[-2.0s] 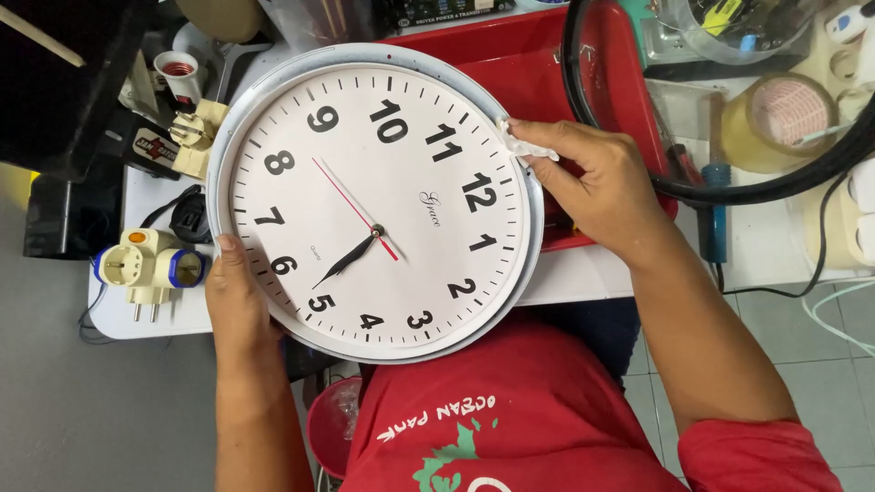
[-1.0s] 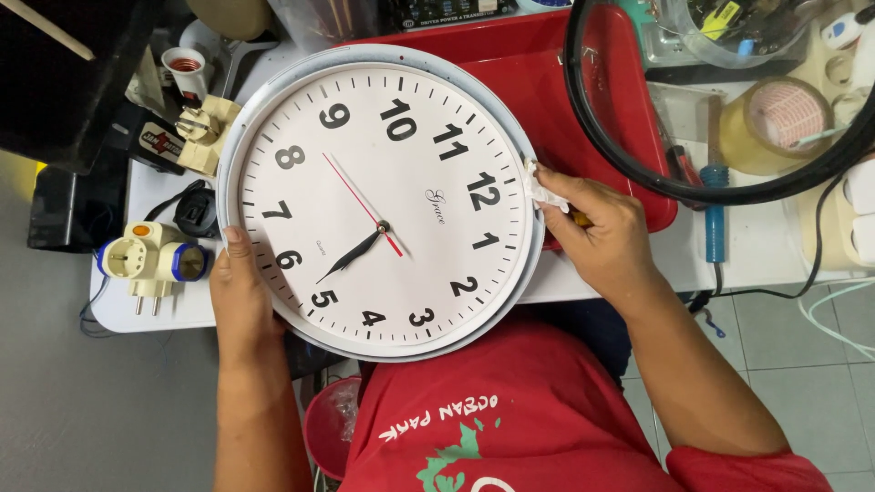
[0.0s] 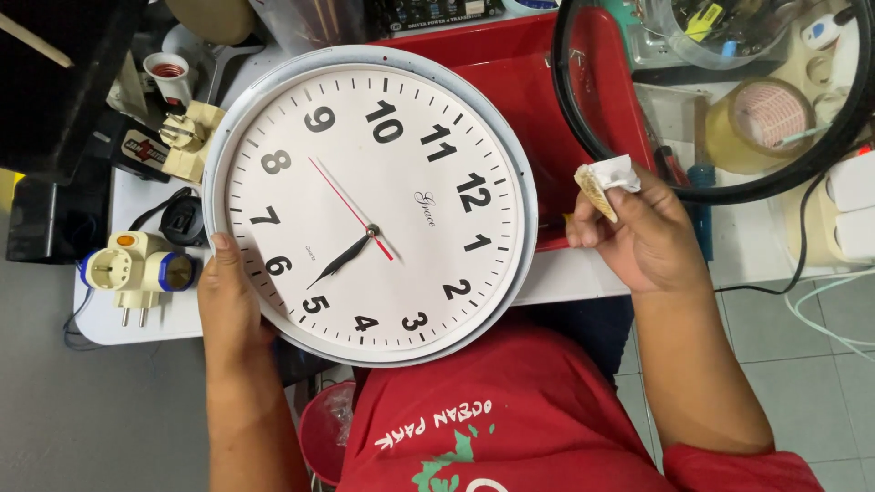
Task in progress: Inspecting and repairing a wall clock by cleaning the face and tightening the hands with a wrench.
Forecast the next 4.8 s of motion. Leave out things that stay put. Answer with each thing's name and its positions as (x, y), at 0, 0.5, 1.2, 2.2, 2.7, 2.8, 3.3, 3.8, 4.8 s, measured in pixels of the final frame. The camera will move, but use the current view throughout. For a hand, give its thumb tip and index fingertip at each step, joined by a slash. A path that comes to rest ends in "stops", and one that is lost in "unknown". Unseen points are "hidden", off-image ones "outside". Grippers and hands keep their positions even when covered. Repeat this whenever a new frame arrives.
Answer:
round wall clock: (370, 206) (371, 206) (371, 206) (366, 198) (347, 201) (347, 198) (360, 169) (375, 176) (396, 223)
crumpled white tissue: (607, 182) (616, 164) (612, 174) (591, 181) (554, 311) (552, 304) (557, 202) (578, 169) (588, 121)
left hand: (212, 221)/(263, 231) (208, 219)/(262, 228) (205, 220)/(260, 229) (196, 214)/(250, 219) (181, 221)/(252, 226) (185, 232)/(250, 237) (196, 232)/(258, 221) (185, 269)/(258, 228) (267, 244)/(283, 257)
right hand: (609, 193)/(595, 180) (633, 178)/(611, 187) (617, 192)/(595, 169) (585, 196)/(578, 167) (566, 327)/(531, 289) (564, 320)/(532, 284) (546, 218)/(539, 179) (572, 184)/(568, 152) (572, 132)/(567, 105)

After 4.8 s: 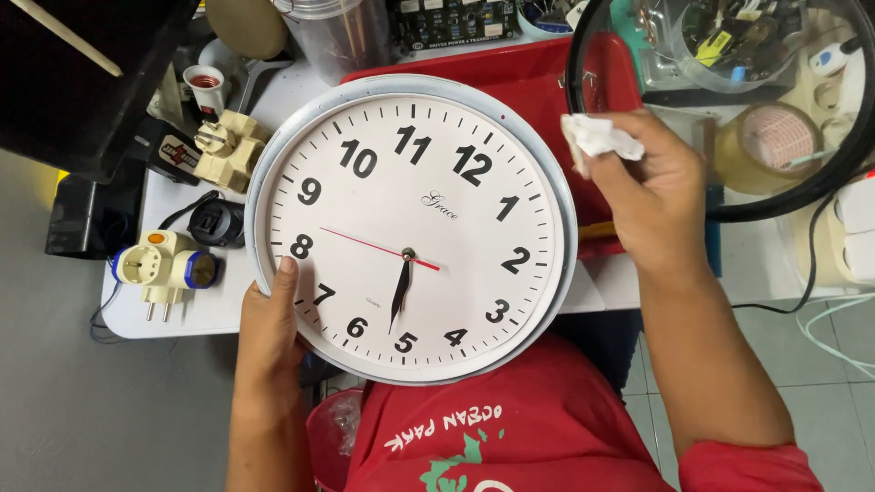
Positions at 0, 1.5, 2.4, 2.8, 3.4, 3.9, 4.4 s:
round wall clock: (412, 231) (418, 242) stops
crumpled white tissue: (599, 139) (559, 174) (575, 209) (583, 225) (588, 241) (590, 252) (588, 267)
left hand: (290, 246)/(302, 260) (290, 261)/(305, 254) (292, 264)/(311, 267) (303, 259)/(311, 300) (306, 259)/(313, 297) (308, 255)/(313, 296) (303, 253)/(308, 295)
right hand: (583, 149)/(579, 124) (558, 184)/(547, 156) (578, 215)/(570, 191) (584, 226)/(567, 208) (583, 243)/(572, 222) (582, 254)/(574, 232) (581, 269)/(580, 252)

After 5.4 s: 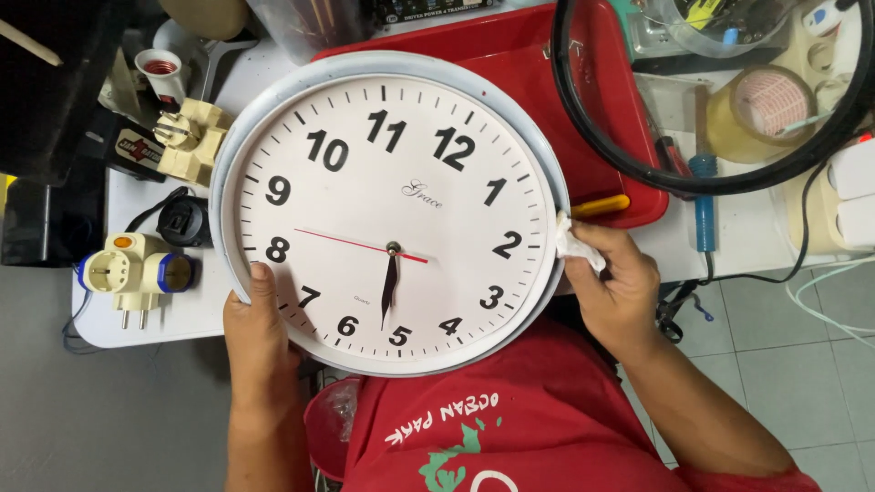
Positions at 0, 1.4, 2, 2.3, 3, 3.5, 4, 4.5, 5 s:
round wall clock: (390, 216) (318, 165) (348, 154) (374, 155) (391, 151) (437, 140) (457, 112) (476, 101) (472, 68)
crumpled white tissue: (576, 243) (597, 205) (808, 221) (771, 222) (748, 226) stops
left hand: (265, 243)/(291, 282) (180, 265)/(227, 237) (203, 256)/(260, 226) (226, 250)/(292, 230) (234, 253)/(310, 234) (284, 251)/(331, 219) (298, 220)/(330, 187) (288, 216)/(317, 241) (162, 199)/(288, 150)
right hand: (570, 253)/(573, 232) (589, 223)/(584, 194) (799, 217)/(810, 204) (768, 226)/(782, 200) (788, 229)/(811, 196) (610, 187)/(598, 153) (636, 156)/(623, 145) (649, 170)/(636, 156) (653, 155)/(642, 144)

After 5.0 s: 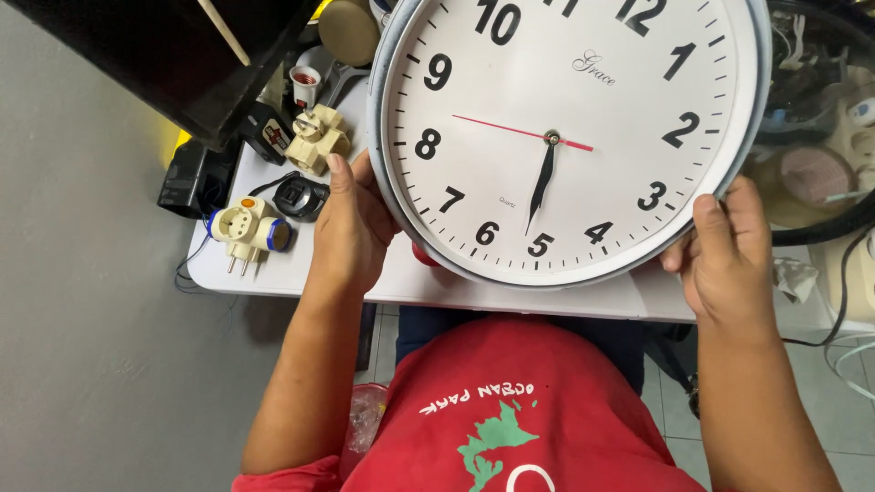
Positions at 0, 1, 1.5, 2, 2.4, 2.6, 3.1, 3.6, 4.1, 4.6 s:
round wall clock: (567, 104) (517, 234) (510, 209) (522, 197) (528, 186) (523, 184) (525, 174) (528, 162) (519, 161) (510, 160)
left hand: (332, 159)/(414, 145) (306, 187)/(380, 185) (318, 189)/(389, 178) (348, 180)/(392, 178) (362, 169)/(403, 176) (357, 166)/(393, 165) (367, 164)/(399, 177) (370, 161)/(405, 171) (375, 160)/(412, 169) (371, 164)/(408, 176)
right hand: (705, 196)/(696, 187) (662, 214)/(689, 184) (650, 210)/(672, 182) (655, 203)/(678, 175) (647, 198)/(685, 171) (643, 198)/(676, 175) (647, 194)/(673, 173) (697, 207)/(698, 169) (677, 184)/(674, 152) (661, 171)/(655, 146)

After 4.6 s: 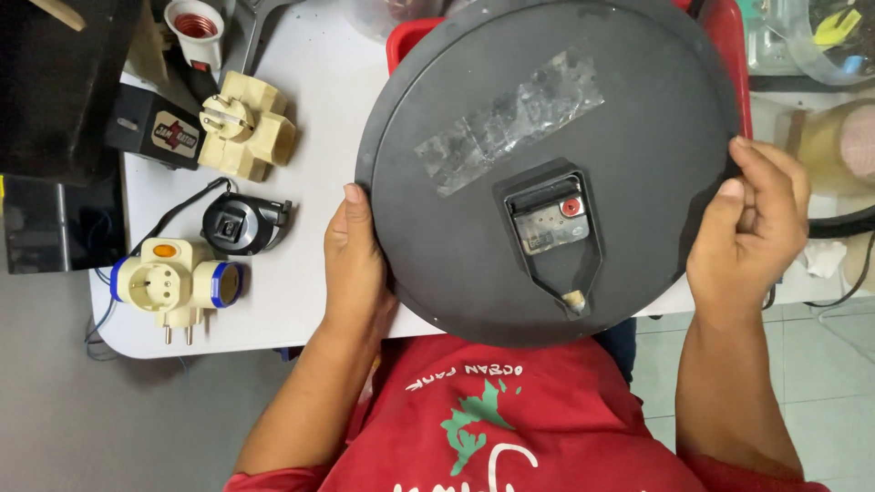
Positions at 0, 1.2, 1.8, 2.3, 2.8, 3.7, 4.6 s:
round wall clock: (545, 169) (557, 164) (543, 182) (548, 200) (570, 198) (548, 191) (533, 194)
left hand: (348, 188)/(400, 191) (346, 199)/(386, 223) (354, 182)/(401, 198) (355, 172)/(389, 191) (365, 167)/(383, 144) (350, 181)/(367, 138) (345, 188)/(366, 148)
right hand: (739, 181)/(734, 145) (550, 251)/(561, 212) (550, 240)/(546, 190) (576, 226)/(547, 184) (587, 189)/(552, 167) (571, 216)/(559, 191) (572, 319)/(579, 269)

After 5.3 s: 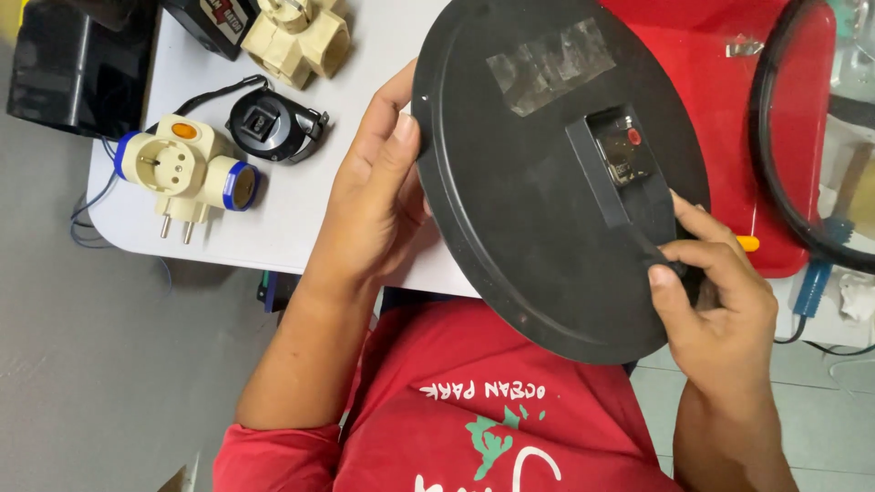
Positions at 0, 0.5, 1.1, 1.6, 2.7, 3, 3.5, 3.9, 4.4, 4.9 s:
round wall clock: (561, 169) (581, 150) (576, 157) (590, 145) (602, 162) (603, 163) (579, 164) stops
left hand: (416, 120)/(441, 68) (417, 119)/(433, 70) (402, 161)/(415, 114) (376, 214)/(386, 178) (408, 151)/(424, 136) (406, 152)/(424, 139) (396, 153)/(410, 133) stops
right hand: (657, 267)/(660, 253) (624, 262)/(652, 233) (621, 266)/(629, 260) (634, 261)/(637, 268) (666, 265)/(670, 269) (665, 267)/(669, 267) (607, 259)/(628, 232) (589, 246)/(606, 222) stops

